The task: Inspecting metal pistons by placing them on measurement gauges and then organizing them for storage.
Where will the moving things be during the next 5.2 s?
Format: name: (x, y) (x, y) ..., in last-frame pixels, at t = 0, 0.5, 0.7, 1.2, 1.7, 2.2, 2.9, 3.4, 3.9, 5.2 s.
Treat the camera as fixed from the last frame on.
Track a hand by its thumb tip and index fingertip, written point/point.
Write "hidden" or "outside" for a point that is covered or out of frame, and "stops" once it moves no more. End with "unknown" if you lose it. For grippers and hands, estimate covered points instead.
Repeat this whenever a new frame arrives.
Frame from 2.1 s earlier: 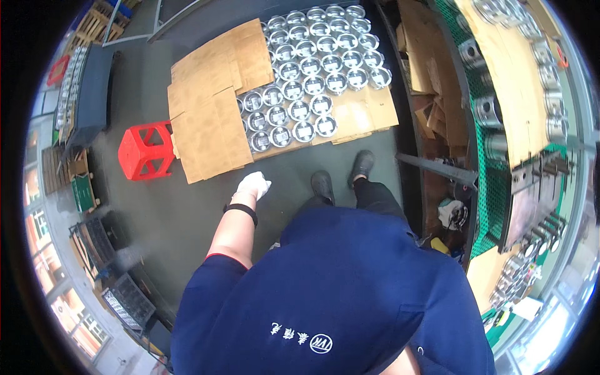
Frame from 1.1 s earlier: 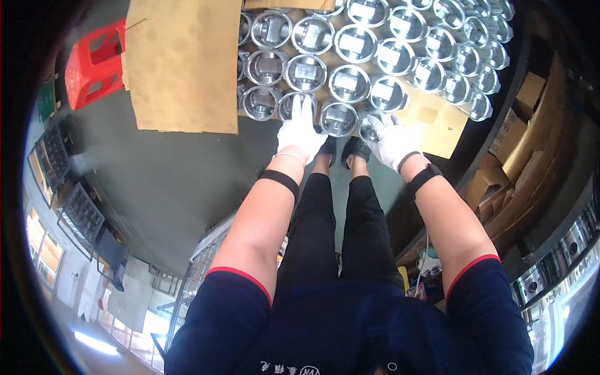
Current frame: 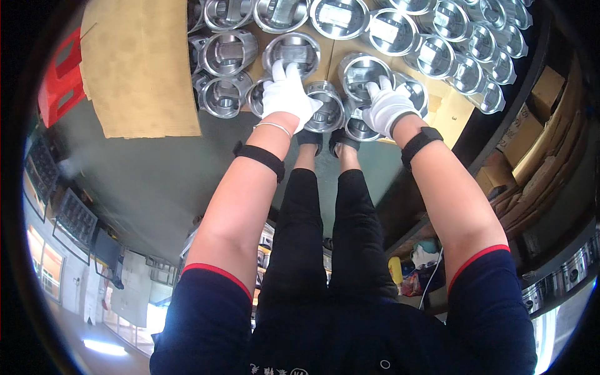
bunch of three metal pistons: (294, 86) (301, 83) (296, 84) (248, 197) (273, 320) (548, 329) (547, 267) (550, 293) stops
bunch of three metal pistons: (379, 96) (381, 98) (386, 107) (434, 260) (541, 334) (584, 251) (583, 275) stops
bunch of three metal pistons: (444, 24) (444, 24) (444, 24) (444, 24) (444, 24) (444, 24) (444, 24) (444, 24) (444, 24) (420, 19)
left hand: (316, 103)/(290, 65) (314, 97)/(311, 68) (308, 94)/(302, 73) (254, 211)/(242, 182) (296, 371)/outside unknown
right hand: (365, 111)/(371, 87) (373, 99)/(374, 88) (378, 108)/(379, 99) (432, 273)/(444, 257) (533, 345)/(540, 334) (585, 257)/(588, 249) outside outside (475, 282)/(478, 258) (403, 29)/(438, 30)

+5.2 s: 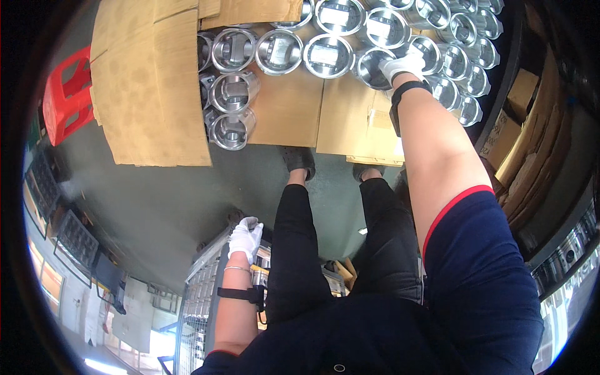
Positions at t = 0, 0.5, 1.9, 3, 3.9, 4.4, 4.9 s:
bunch of three metal pistons: (392, 49) (386, 98) (422, 148) (490, 319) (533, 310) (533, 307) (533, 298)
bunch of three metal pistons: (328, 30) (328, 30) (340, 47) (219, 247) (577, 261) (575, 275) (574, 289)
left hand: (259, 224)/(253, 221) (274, 91)/(279, 65) (361, 62)/(353, 33) (251, 290)/(225, 256) (572, 281)/(577, 267) (565, 290)/(576, 279) unknown
right hand: (378, 60)/(410, 55) (375, 93)/(394, 82) (393, 150)/(396, 136) (468, 289)/(477, 274) (532, 300)/(539, 289) (528, 289)/(539, 278) (528, 281)/(537, 277)

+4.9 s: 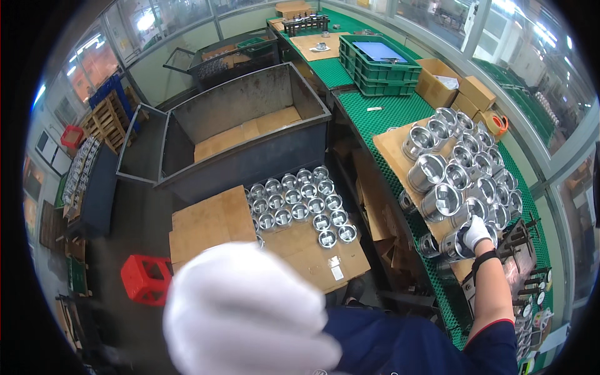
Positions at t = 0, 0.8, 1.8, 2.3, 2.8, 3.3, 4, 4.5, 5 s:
metal piston: hidden hidden (448, 306) (487, 299) (501, 300) (500, 294) (501, 294) (510, 355) (499, 330)
left hand: outside/(331, 357) (340, 288)/(340, 281) (449, 316)/(454, 276) (486, 316)/(503, 281) (495, 318)/(516, 293) (493, 306)/(509, 293) (495, 303)/(512, 293) (520, 314)/(534, 295) (478, 255)/(476, 244)
right hand: (466, 233)/(471, 221) (469, 237)/(469, 215) (462, 330)/(470, 311) (484, 343)/(489, 332) (484, 334)/(486, 322) (481, 323)/(493, 310) (481, 322)/(491, 311) (503, 352)/(510, 346) (497, 333)/(491, 334)

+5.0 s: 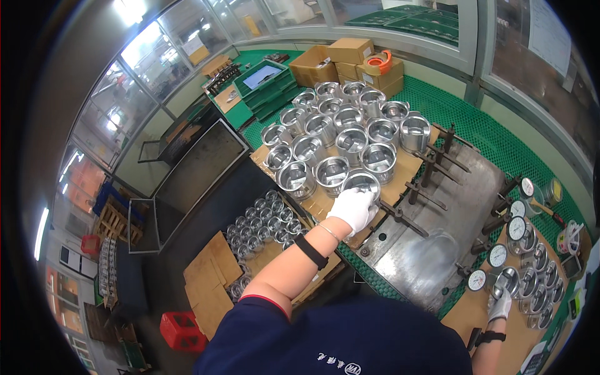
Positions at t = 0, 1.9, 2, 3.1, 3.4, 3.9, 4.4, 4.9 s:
metal piston: (506, 282) (509, 270) stops
metal piston: (361, 189) (435, 255) (441, 253) (441, 261) (463, 294) (513, 348) (524, 341) (527, 342)
metal piston: (333, 174) (333, 174) (333, 174) (333, 174) (333, 174) (339, 179) (321, 174) (346, 209)
left hand: (377, 211)/(372, 200) (416, 271)/(430, 253) (424, 268)/(436, 249) (428, 258)/(445, 236) (441, 287)/(462, 257) (351, 180)/(350, 158) (336, 186)/(325, 168) (351, 196)/(343, 201)
right hand: (507, 285)/(499, 289) (419, 290)/(447, 266) (416, 290)/(440, 270) (424, 288)/(457, 264) (473, 311)/(475, 296) (517, 352)/(512, 351) (524, 352)/(519, 349) (515, 313)/(525, 298)

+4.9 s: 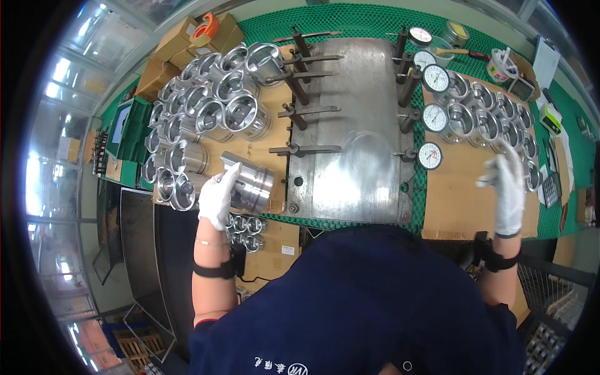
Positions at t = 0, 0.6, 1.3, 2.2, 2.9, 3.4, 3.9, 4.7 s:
metal piston: (246, 183) (359, 173) (370, 147) (371, 143) (496, 193) (508, 176) (513, 171) (513, 171)
metal piston: hidden hidden hidden hidden hidden hidden (230, 192) (357, 176)
left hand: (239, 168)/(239, 177) (321, 206)/(318, 160) (360, 171)/(364, 144) (359, 166)/(367, 141) (235, 128)/(216, 103) (183, 177)/(167, 177) (217, 177)/(222, 175) (347, 197)/(347, 156)
right hand: (498, 164)/(498, 143) (359, 203)/(363, 140) (371, 205)/(390, 165) (371, 201)/(391, 162) (498, 206)/(493, 201) (507, 172)/(501, 175) (489, 166)/(488, 156) (346, 193)/(351, 145)

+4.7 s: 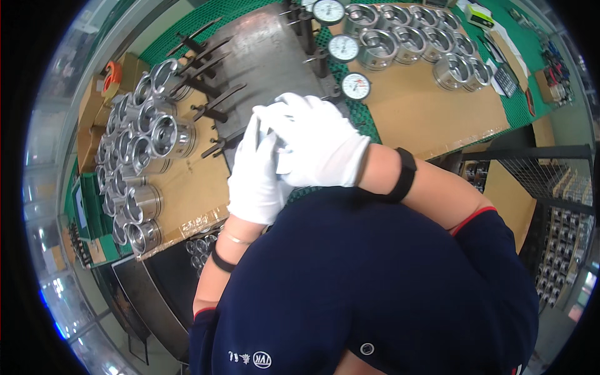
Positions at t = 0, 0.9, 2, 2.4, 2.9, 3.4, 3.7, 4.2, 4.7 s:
metal piston: (286, 141) (284, 102) (347, 141) (463, 72) (424, 77) stops
metal piston: hidden hidden hidden hidden (170, 133) (189, 190) (213, 187) (298, 145) (283, 137)
left hand: (291, 166)/(267, 127) (292, 131)/(279, 101) (316, 157)/(311, 121) (176, 147)/(152, 138) (190, 129)/(179, 127) (195, 165)/(190, 174) (199, 168)/(225, 176) (286, 185)/(263, 159) (292, 158)/(273, 136)
right hand: (284, 162)/(264, 114) (312, 155)/(317, 112) (367, 134)/(354, 116) (447, 93)/(440, 106) (432, 74)/(431, 82) (447, 76)/(444, 74) (373, 96)/(361, 80) (318, 165)/(295, 96) (314, 160)/(308, 114)

